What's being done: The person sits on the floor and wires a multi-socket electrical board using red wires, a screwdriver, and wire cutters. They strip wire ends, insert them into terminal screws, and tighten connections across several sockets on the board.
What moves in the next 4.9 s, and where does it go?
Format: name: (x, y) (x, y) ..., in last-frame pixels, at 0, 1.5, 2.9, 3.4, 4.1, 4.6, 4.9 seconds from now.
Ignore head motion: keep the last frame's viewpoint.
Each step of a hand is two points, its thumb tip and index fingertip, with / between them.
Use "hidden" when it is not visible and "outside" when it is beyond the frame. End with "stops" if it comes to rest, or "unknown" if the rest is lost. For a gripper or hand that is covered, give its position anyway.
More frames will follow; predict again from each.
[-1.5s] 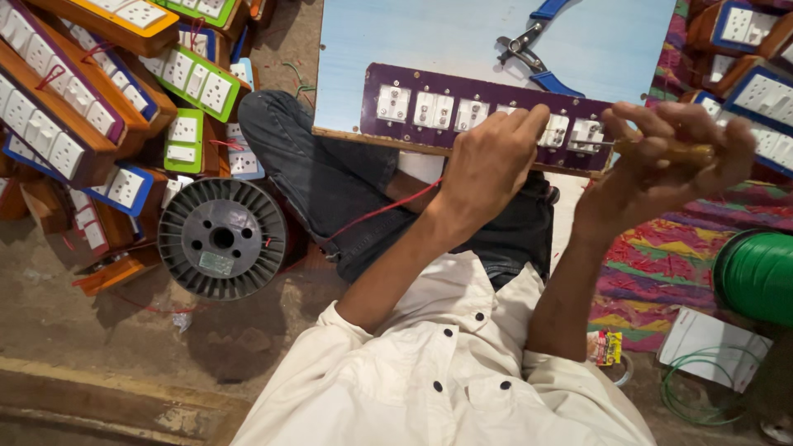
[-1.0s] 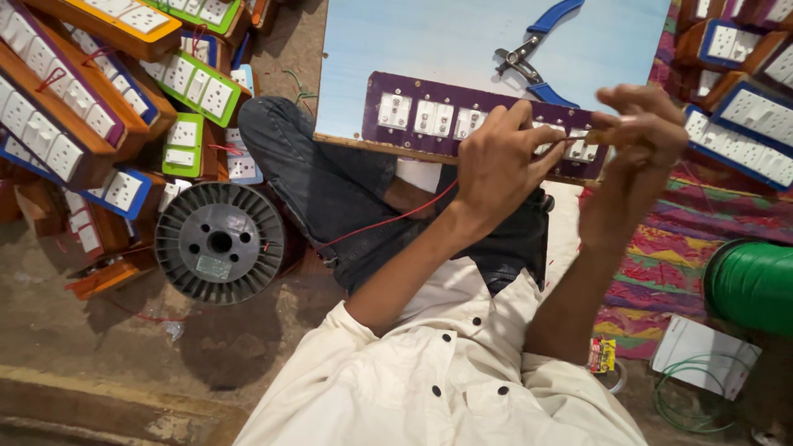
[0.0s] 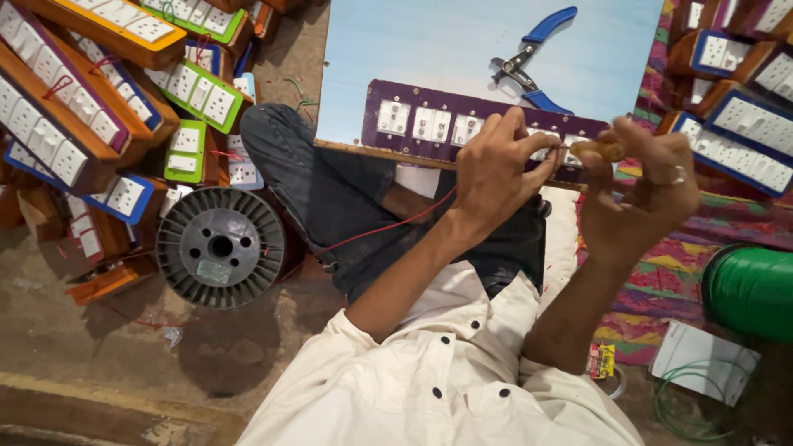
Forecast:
amber-handled screwdriver: (592, 151) (480, 109) stops
blue-handled wire cutters: (520, 69) (621, 62) (425, 188) (459, 210) (564, 204) (541, 184) (563, 186)
long red wire: (390, 227) (383, 279) (309, 214) (312, 251) (334, 245) (350, 237) (347, 236)
short red wire piece: hidden hidden hidden hidden (480, 163) (507, 145) (506, 111)
left hand: (561, 155)/(554, 144) (540, 261)/(532, 187) (417, 140)/(405, 137) (435, 193)/(422, 181) (460, 181)/(434, 170) (513, 149)/(507, 135) (532, 150)/(508, 132)
right hand: (592, 136)/(622, 117) (614, 82)/(661, 27) (409, 189)/(406, 193) (449, 212)/(461, 187) (521, 218)/(548, 187) (532, 189)/(560, 152) (555, 194)/(577, 153)

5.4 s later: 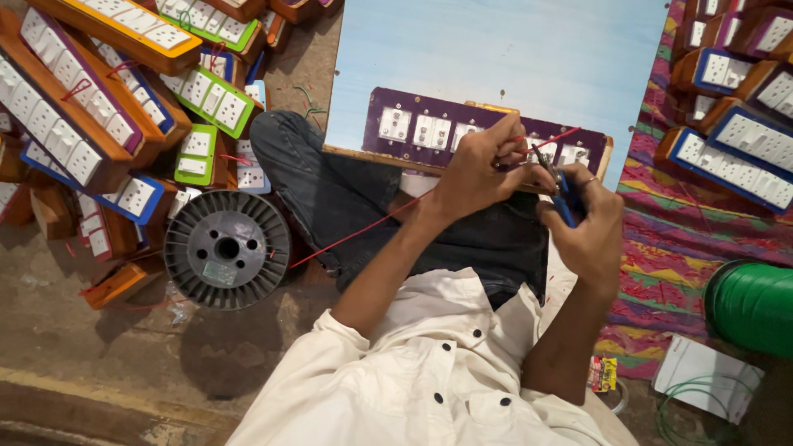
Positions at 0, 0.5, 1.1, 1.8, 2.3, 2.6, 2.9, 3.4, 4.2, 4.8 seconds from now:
blue-handled wire cutters: (559, 190) (560, 181) (557, 183) (521, 59) stops
left hand: (539, 164)/(518, 147) (555, 162)/(513, 156) (567, 151)/(512, 162) (531, 123)/(522, 122) (538, 154)/(537, 144) (527, 142)/(519, 138) (539, 152)/(531, 145) (560, 141)/(537, 133) (561, 125)/(531, 126) (556, 121)/(537, 124)
right hand: (541, 208)/(554, 181) (560, 215)/(549, 175) (555, 211)/(553, 179) (577, 111)/(571, 68) (623, 96)/(632, 125) (592, 110)/(573, 96) (586, 106)/(610, 134) (565, 126)/(563, 117) (571, 110)/(591, 90) (560, 113)/(556, 109)

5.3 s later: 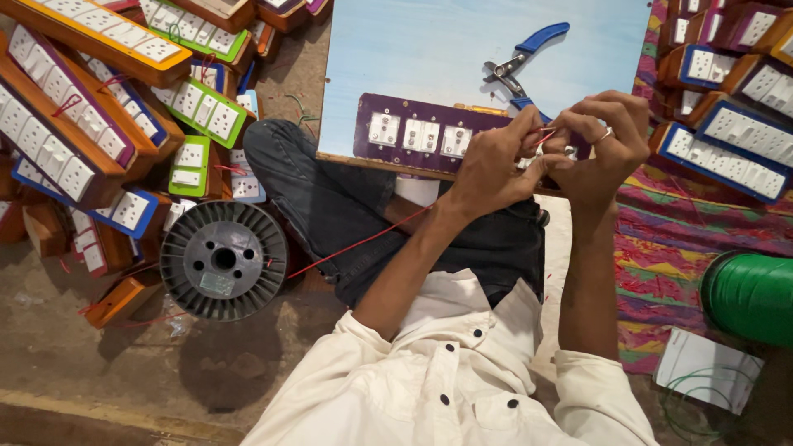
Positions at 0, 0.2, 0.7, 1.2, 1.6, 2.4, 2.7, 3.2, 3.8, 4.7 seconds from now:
long red wire: (362, 242) (363, 243) (366, 242) (358, 242) (358, 246) (357, 246) (358, 243) (368, 243) (373, 238) (400, 243)
left hand: (558, 158)/(538, 132) (554, 156)/(534, 134) (563, 163)/(525, 142) (543, 138)/(526, 137) (547, 144)/(528, 138) (546, 141)/(524, 140) (555, 148)/(527, 139) (568, 157)/(534, 147) (558, 146)/(538, 141) (543, 144)/(520, 149)
right hand: (539, 135)/(562, 122) (533, 136)/(564, 121) (549, 123)/(570, 111) (626, 103)/(613, 90) (677, 81)/(660, 69) (638, 74)/(646, 102) (574, 126)/(571, 121) (590, 123)/(606, 119) (598, 125)/(620, 116) (696, 94)/(658, 142)

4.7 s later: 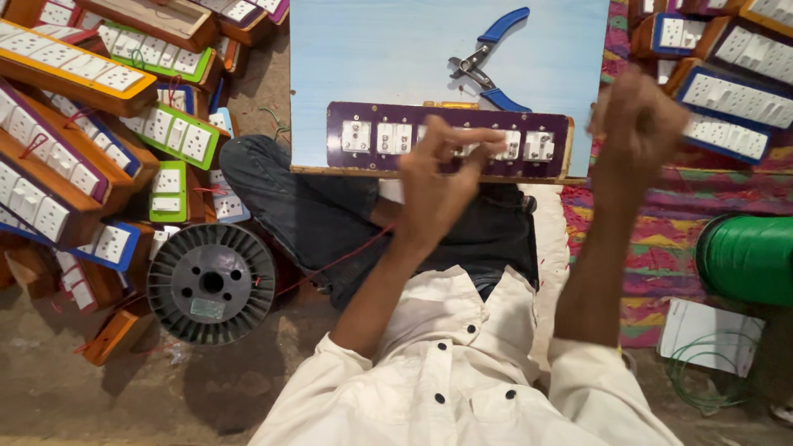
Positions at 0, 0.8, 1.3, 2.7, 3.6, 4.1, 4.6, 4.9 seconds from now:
amber-handled screwdriver: (451, 105) (503, 87) (493, 162) (483, 152) (462, 122) (411, 107) stops
long red wire: (341, 259) (262, 281) (262, 281) (262, 281) hidden hidden hidden hidden
short red wire piece: hidden (448, 149) (453, 162) (428, 145) (424, 145) (402, 140) (392, 134) (392, 134)
left hand: (494, 139)/(472, 146) (358, 126)/(326, 137) (445, 164)/(404, 157) (402, 145)/(384, 125) (387, 148)/(375, 128) stops
right hand: (636, 73)/(607, 124) (483, 86)/(502, 67) (462, 172)/(470, 153) (444, 144)/(456, 138) (443, 135)/(442, 99) (392, 119)/(402, 82) (371, 118)/(390, 85) (371, 115)/(393, 82)

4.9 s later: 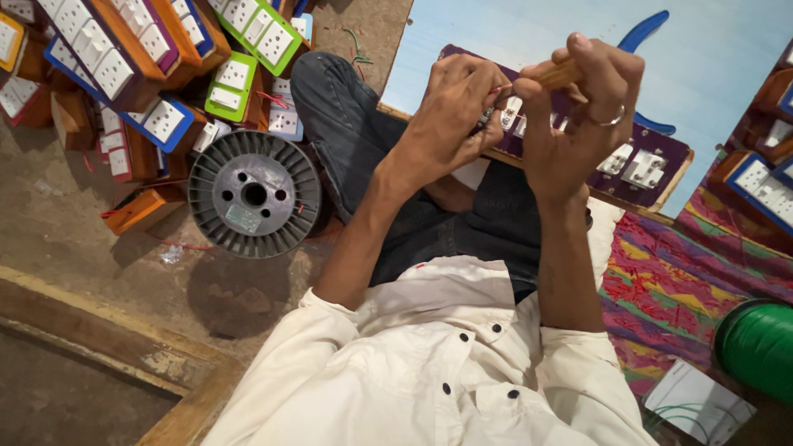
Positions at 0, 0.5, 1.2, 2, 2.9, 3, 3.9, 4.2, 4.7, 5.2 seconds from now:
amber-handled screwdriver: (549, 78) (540, 81) (537, 85) (516, 92) (577, 138) (571, 148) (579, 146) (585, 155) (586, 153) (568, 157)
short red wire piece: (508, 107) (549, 128) (548, 128) (523, 119) (525, 120) (523, 123) (531, 123) stops
right hand: (520, 78)/(571, 47) (510, 78)/(559, 49) (508, 86)/(556, 55) (518, 90)/(517, 72) (544, 125)/(550, 109) (538, 145)/(550, 130) (555, 128)/(556, 121) (551, 132)/(563, 118) (558, 138)/(583, 93) (560, 142)/(565, 103)

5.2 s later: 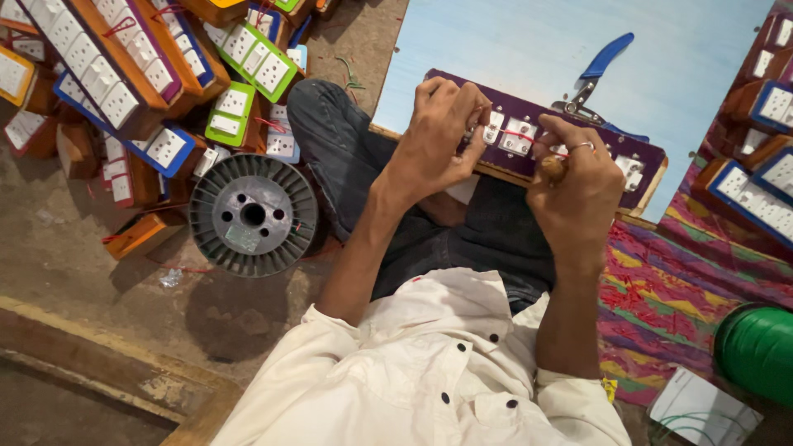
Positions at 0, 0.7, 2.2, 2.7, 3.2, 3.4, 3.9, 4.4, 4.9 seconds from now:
amber-handled screwdriver: (553, 166) (534, 91) (495, 126) (490, 122) (480, 121) (509, 111) (661, 134) (695, 186) (655, 198)
short red wire piece: (518, 135) (505, 136) hidden hidden (517, 140) (528, 144) stops
left hand: (480, 130)/(481, 116) (487, 125)/(471, 108) (479, 131)/(469, 110) (483, 132)/(467, 113) (475, 137)/(471, 103) (490, 142)/(465, 118) (508, 140)/(484, 123) (637, 196)/(625, 174) (615, 181)/(601, 175)
right hand: (545, 152)/(547, 115) (522, 91)/(539, 62) (485, 127)/(483, 97) (494, 126)/(484, 85) (469, 123)/(483, 94) (484, 114)/(515, 93) (648, 131)/(683, 100) (708, 187)/(741, 170) (659, 198)/(671, 194)

